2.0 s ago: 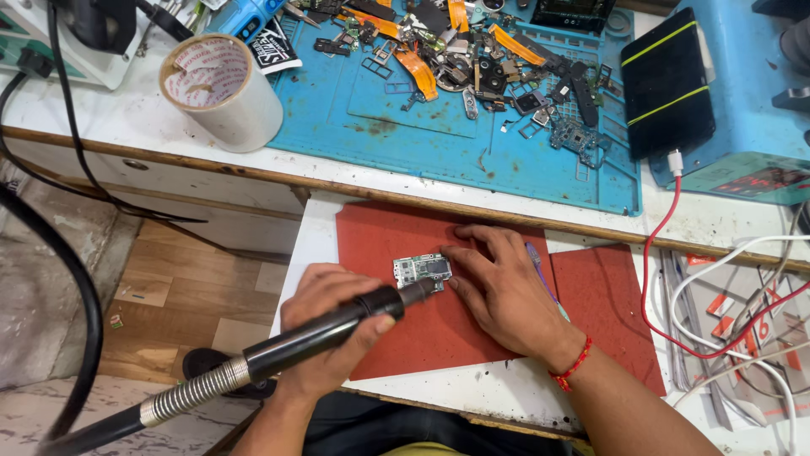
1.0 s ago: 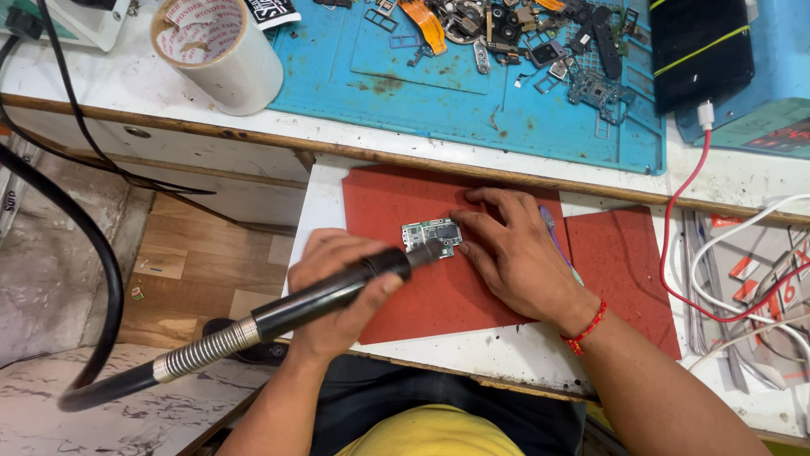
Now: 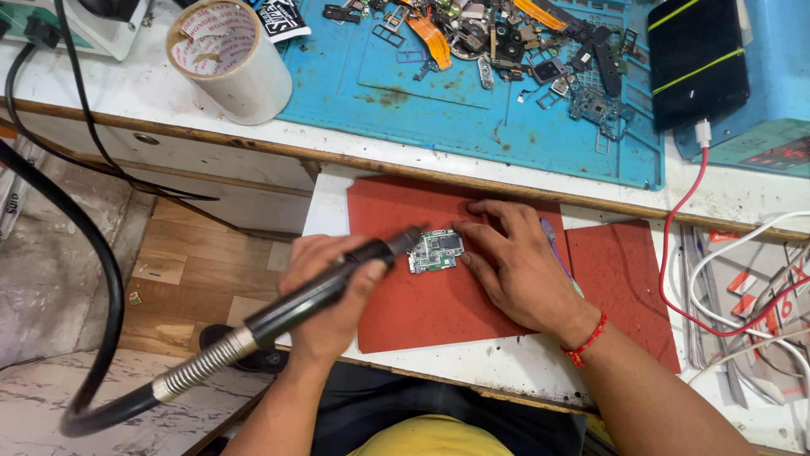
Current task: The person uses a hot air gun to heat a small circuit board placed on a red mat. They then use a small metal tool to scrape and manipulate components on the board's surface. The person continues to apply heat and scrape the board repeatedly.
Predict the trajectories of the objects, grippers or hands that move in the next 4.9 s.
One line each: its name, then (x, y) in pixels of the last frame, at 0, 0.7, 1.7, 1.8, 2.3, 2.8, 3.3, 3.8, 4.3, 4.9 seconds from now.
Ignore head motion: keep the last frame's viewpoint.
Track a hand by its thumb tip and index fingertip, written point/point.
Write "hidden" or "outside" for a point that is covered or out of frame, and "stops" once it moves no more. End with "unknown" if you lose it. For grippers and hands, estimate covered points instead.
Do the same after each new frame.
black hot air gun: (313, 295) (327, 304) (316, 300) (316, 302) (323, 304) (326, 310) (324, 306) (322, 308) (324, 301) (316, 299)
left hand: (384, 267)/(369, 250) (400, 289)/(387, 261) (389, 282)/(376, 257) (390, 289)/(381, 265) (394, 295)/(386, 266) (400, 299)/(387, 270) (403, 290)/(386, 263) (395, 287)/(383, 261) (397, 286)/(383, 257) (387, 276)/(373, 253)

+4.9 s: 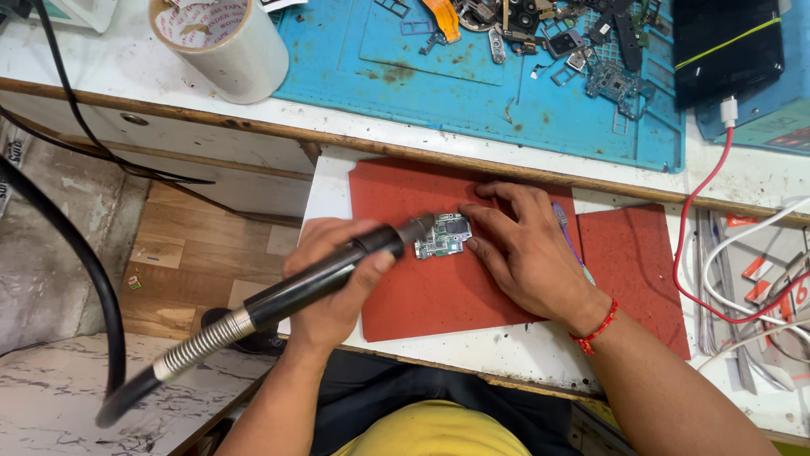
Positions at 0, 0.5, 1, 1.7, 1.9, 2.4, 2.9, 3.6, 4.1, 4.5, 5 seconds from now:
black hot air gun: (318, 280) (330, 287) (331, 289) (320, 292) (313, 284) (321, 287) (325, 289) (297, 282) (307, 280) (315, 281) (314, 282)
left hand: (391, 257)/(376, 234) (406, 280)/(396, 250) (412, 281)/(397, 249) (395, 272)/(383, 245) (384, 258)/(371, 235) (395, 271)/(390, 257) (398, 277)/(385, 247) (367, 251)/(354, 229) (379, 255)/(369, 235) (390, 258)/(370, 232) (390, 258)/(370, 231)

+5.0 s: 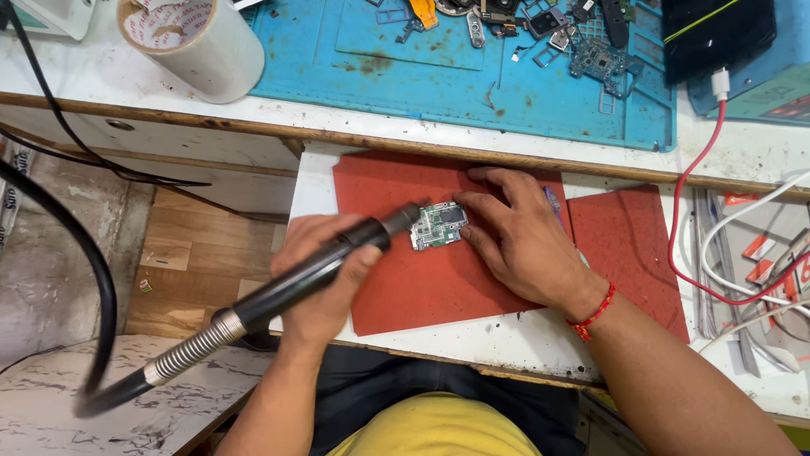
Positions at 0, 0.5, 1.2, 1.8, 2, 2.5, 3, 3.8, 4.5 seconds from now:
black hot air gun: (304, 279) (304, 276) (303, 278) (293, 277) (284, 280) (281, 280) (273, 279) (359, 290) outside
left hand: (379, 252)/(359, 226) (382, 252)/(363, 223) (378, 249)/(361, 226) (364, 250)/(355, 222) (352, 238)/(340, 220) (353, 239)/(342, 222) (343, 240)/(333, 221) (301, 311)/(333, 279) (8, 16)/(43, 4)
right hand: (466, 233)/(458, 195) (467, 236)/(458, 198) (463, 239)/(454, 202) (464, 240)/(456, 204) (469, 233)/(462, 199) (469, 229)/(464, 192) (469, 226)/(465, 191) (452, 269)/(437, 211) (491, 218)/(539, 146)

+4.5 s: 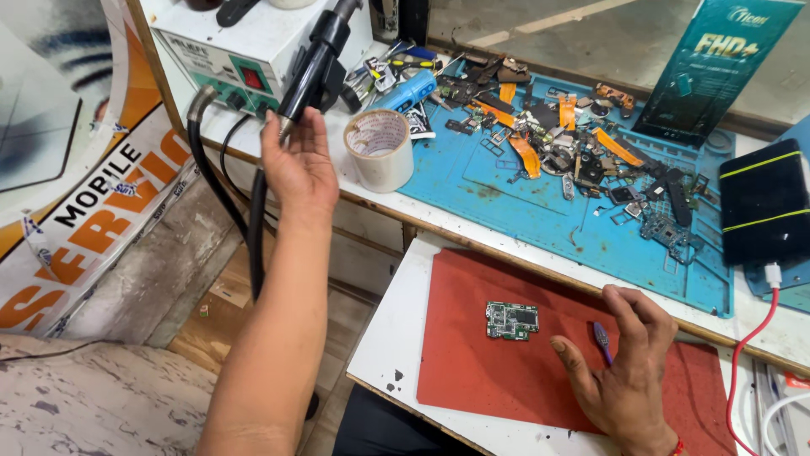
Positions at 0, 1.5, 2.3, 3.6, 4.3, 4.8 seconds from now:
black hot air gun: (313, 70) (310, 110) stops
small green circuit board: (511, 320) (513, 370) (523, 370) (535, 376) (520, 360) (517, 364)
purple toothbrush: (606, 352) (550, 386) (519, 395) (531, 401) (508, 387) (538, 381)
left hand: (268, 117)/(286, 113) (505, 396)/(501, 342) (504, 395)/(496, 330) (510, 405)/(502, 357) (499, 390)/(490, 344) (496, 392)/(485, 349)
right hand: (557, 340)/(611, 291) (574, 451)/(562, 388) outside/(519, 395) outside/(543, 404) outside/(515, 394) (558, 451)/(543, 385)

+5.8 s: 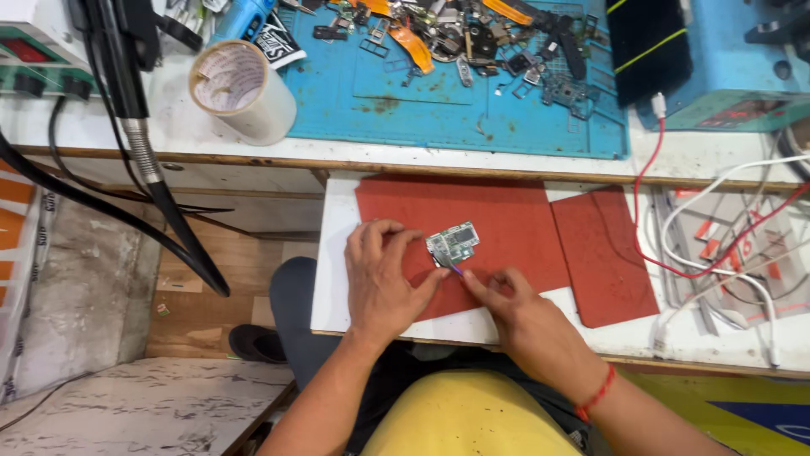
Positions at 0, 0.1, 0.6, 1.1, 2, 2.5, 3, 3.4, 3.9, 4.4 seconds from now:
purple toothbrush: (457, 270) (468, 252) (462, 254) (454, 273) (455, 268) (455, 265) (457, 255) (453, 261) (467, 240) (467, 234)
left hand: (444, 274)/(418, 237) (445, 277)/(419, 238) (441, 276)/(423, 243) (442, 278)/(422, 243) (446, 274)/(421, 240) (444, 275)/(427, 238) (440, 278)/(413, 253) (440, 281)/(413, 254) (442, 285)/(420, 252) (436, 268)/(414, 238)
right hand: (497, 315)/(463, 273) (500, 287)/(476, 248) (506, 303)/(470, 260) (490, 315)/(460, 276) (493, 310)/(462, 265) (492, 316)/(458, 265) (497, 296)/(464, 248) (488, 311)/(455, 262) (503, 285)/(480, 237) (505, 277)/(475, 230)

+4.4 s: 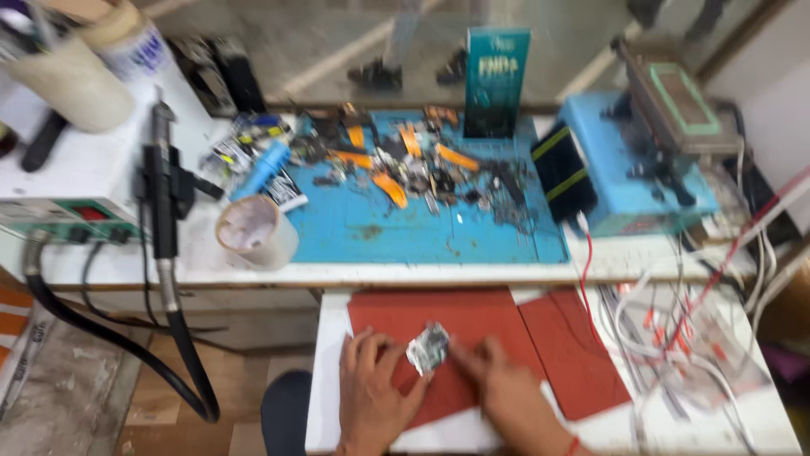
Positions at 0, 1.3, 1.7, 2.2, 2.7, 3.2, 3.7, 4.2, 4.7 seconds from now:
small green circuit board: (428, 348) (438, 384) (437, 367) (436, 363) stops
purple toothbrush: (451, 345) (454, 375) (445, 387) (459, 358) (452, 364) (433, 369) (442, 371) (460, 360) (450, 359)
left hand: (425, 377)/(404, 349) (438, 412)/(414, 382) (436, 396)/(412, 361) (437, 392)/(413, 366) (436, 391)/(406, 349) (435, 394)/(408, 347) (434, 392)/(411, 361) (435, 392)/(412, 365) (434, 391)/(409, 354)
right hand: (488, 384)/(457, 340) (483, 418)/(452, 380) (481, 412)/(445, 374) (495, 393)/(466, 352) (493, 403)/(459, 365) (479, 414)/(438, 369) (489, 404)/(446, 367) (490, 391)/(464, 349) (490, 391)/(454, 352)

